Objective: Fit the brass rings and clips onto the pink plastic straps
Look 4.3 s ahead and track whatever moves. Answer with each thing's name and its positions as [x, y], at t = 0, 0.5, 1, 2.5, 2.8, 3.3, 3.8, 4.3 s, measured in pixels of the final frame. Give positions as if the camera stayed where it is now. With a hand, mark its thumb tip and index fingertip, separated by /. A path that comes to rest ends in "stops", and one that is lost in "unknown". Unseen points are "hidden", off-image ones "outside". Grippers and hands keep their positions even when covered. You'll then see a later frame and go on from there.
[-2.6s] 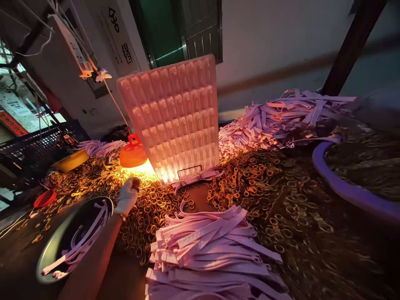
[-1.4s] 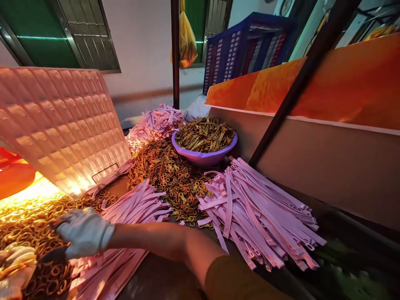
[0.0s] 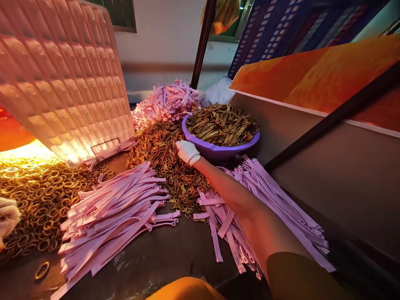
handful of brass rings: hidden [87, 244] [108, 255] [129, 272] [127, 266] [125, 258] [133, 263] [132, 278]
brass clip: hidden hidden hidden hidden hidden [154, 245] [147, 242] [150, 236]
right hand: [180, 148]/[177, 148] [137, 275]/[122, 280] [118, 217]/[111, 218] [161, 240]/[152, 231] [170, 245]/[162, 231] [146, 250]/[141, 234] [146, 238]/[144, 230] [147, 234]/[148, 225]

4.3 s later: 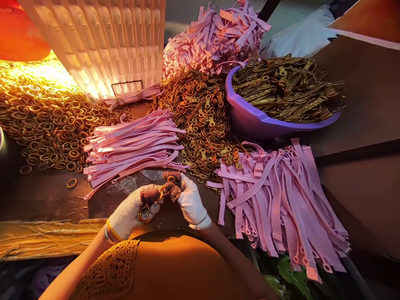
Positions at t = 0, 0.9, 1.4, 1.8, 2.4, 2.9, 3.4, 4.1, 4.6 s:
handful of brass rings: [146, 212] [142, 205] [143, 203] [143, 202] [143, 199] [131, 197] [137, 222] [149, 218] hidden
pink plastic strap: hidden hidden hidden hidden hidden [162, 178] [156, 193] [144, 178] [142, 170]
brass clip: [168, 187] [174, 188] [167, 186] [167, 188] [166, 191] [165, 195] [165, 198] stops
left hand: [161, 192]/[162, 195] [156, 187]/[158, 189] [152, 208]/[161, 188] [158, 199]/[158, 192] [158, 176]/[155, 187] [148, 180]/[150, 175] [164, 198]/[162, 205] [161, 200]/[158, 211] [146, 214]/[163, 202]
right hand: [165, 184]/[165, 177] [174, 184]/[172, 180] [165, 182]/[162, 181] [166, 199]/[162, 191] [180, 165]/[174, 162] [162, 205]/[161, 205] [160, 217]/[155, 208] [171, 205]/[165, 201] [171, 205]/[169, 204]

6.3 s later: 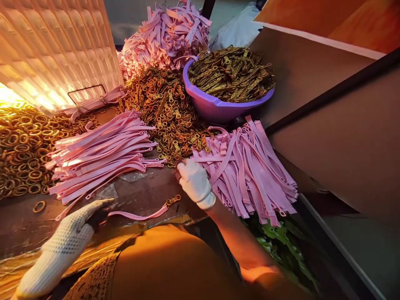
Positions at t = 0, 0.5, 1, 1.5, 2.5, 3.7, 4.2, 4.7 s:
handful of brass rings: hidden [118, 213] [129, 206] [130, 209] [141, 215] [133, 209] [113, 206] [94, 203]
pink plastic strap: [136, 217] [124, 219] stops
brass clip: hidden hidden hidden [180, 157] [142, 197] [143, 193] [140, 196] [137, 198]
left hand: [110, 216]/[117, 202] [125, 192]/[131, 190] [135, 181]/[140, 187] [136, 187]/[142, 186] [148, 186]/[144, 187] [142, 191]/[141, 190] [94, 208]/[101, 201] [97, 202]/[110, 187]
right hand: [176, 173]/[178, 171] [192, 158]/[190, 157] [198, 144]/[199, 138] [184, 165]/[176, 161] [147, 204]/[136, 201] [149, 199]/[149, 194] [144, 174]/[143, 172] [140, 195]/[139, 191]

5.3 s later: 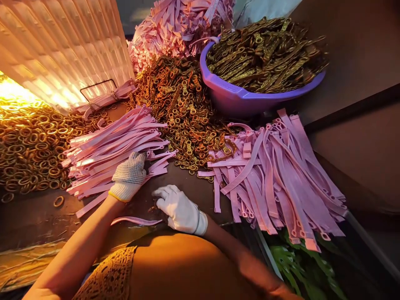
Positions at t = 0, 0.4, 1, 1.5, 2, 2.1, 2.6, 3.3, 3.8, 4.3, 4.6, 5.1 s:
handful of brass rings: hidden hidden hidden hidden hidden hidden [132, 221] [141, 226] [146, 231] [151, 227] [146, 219] [139, 205]
pink plastic strap: [143, 158] [148, 193] [143, 206] [137, 218] [143, 214] [138, 216] [102, 230] stops
brass clip: [155, 201] [166, 199] [157, 202] [148, 204] [149, 212] [153, 212] [175, 202] stops
brass clip: hidden hidden hidden hidden hidden hidden hidden hidden [160, 204] [164, 201] [170, 208] hidden
left hand: [141, 164]/[145, 156] [143, 201]/[152, 190] [153, 208]/[157, 203] [148, 212]/[159, 201] [140, 216]/[156, 204] [129, 217]/[143, 208] [137, 194]/[147, 195] [153, 202]/[154, 197] [157, 197]/[159, 200] [160, 203]/[158, 207] [156, 209]/[158, 196] [154, 181]/[148, 191]
right hand: [164, 218]/[157, 206] [173, 205]/[165, 197] [165, 197]/[166, 201] [160, 198]/[154, 188] [156, 204]/[159, 201] [159, 205]/[163, 200] [181, 165]/[181, 167] [160, 201]/[153, 191] [163, 201]/[157, 187] [171, 204]/[159, 189] [176, 205]/[165, 199] [165, 216]/[164, 217]

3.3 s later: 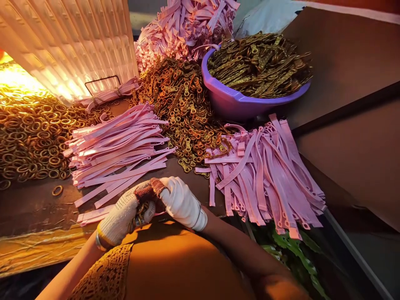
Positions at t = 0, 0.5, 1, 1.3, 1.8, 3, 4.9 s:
handful of brass rings: [141, 213] [147, 217] [150, 215] [147, 206] [140, 192] [151, 208] hidden
brass clip: hidden [160, 194] [164, 192] [169, 198] hidden [163, 196] [163, 189]
left hand: [154, 191]/[155, 187] [158, 186]/[159, 190] [160, 192]/[157, 197] [156, 199]/[158, 186] [156, 171]/[150, 180] [167, 186]/[159, 194] unknown
right hand: [160, 191]/[154, 182] [162, 192]/[157, 179] [169, 196]/[159, 181] [175, 197]/[164, 191] [163, 207]/[162, 208] [165, 196]/[168, 194] [166, 195]/[165, 188]

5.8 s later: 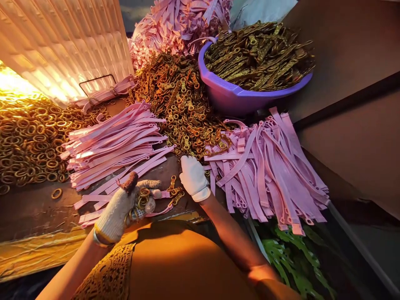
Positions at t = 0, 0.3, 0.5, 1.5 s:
handful of brass rings: [139, 208] [139, 212] [144, 215] [144, 220]
brass clip: hidden [168, 178] [158, 189] [169, 188]
left hand: [142, 175]/[157, 183] [152, 189]/[158, 182] [156, 192]/[161, 184] [166, 194]/[162, 199]
right hand: [188, 166]/[184, 165] [174, 183]/[162, 171] [157, 198]/[147, 179] [165, 188]/[162, 171]

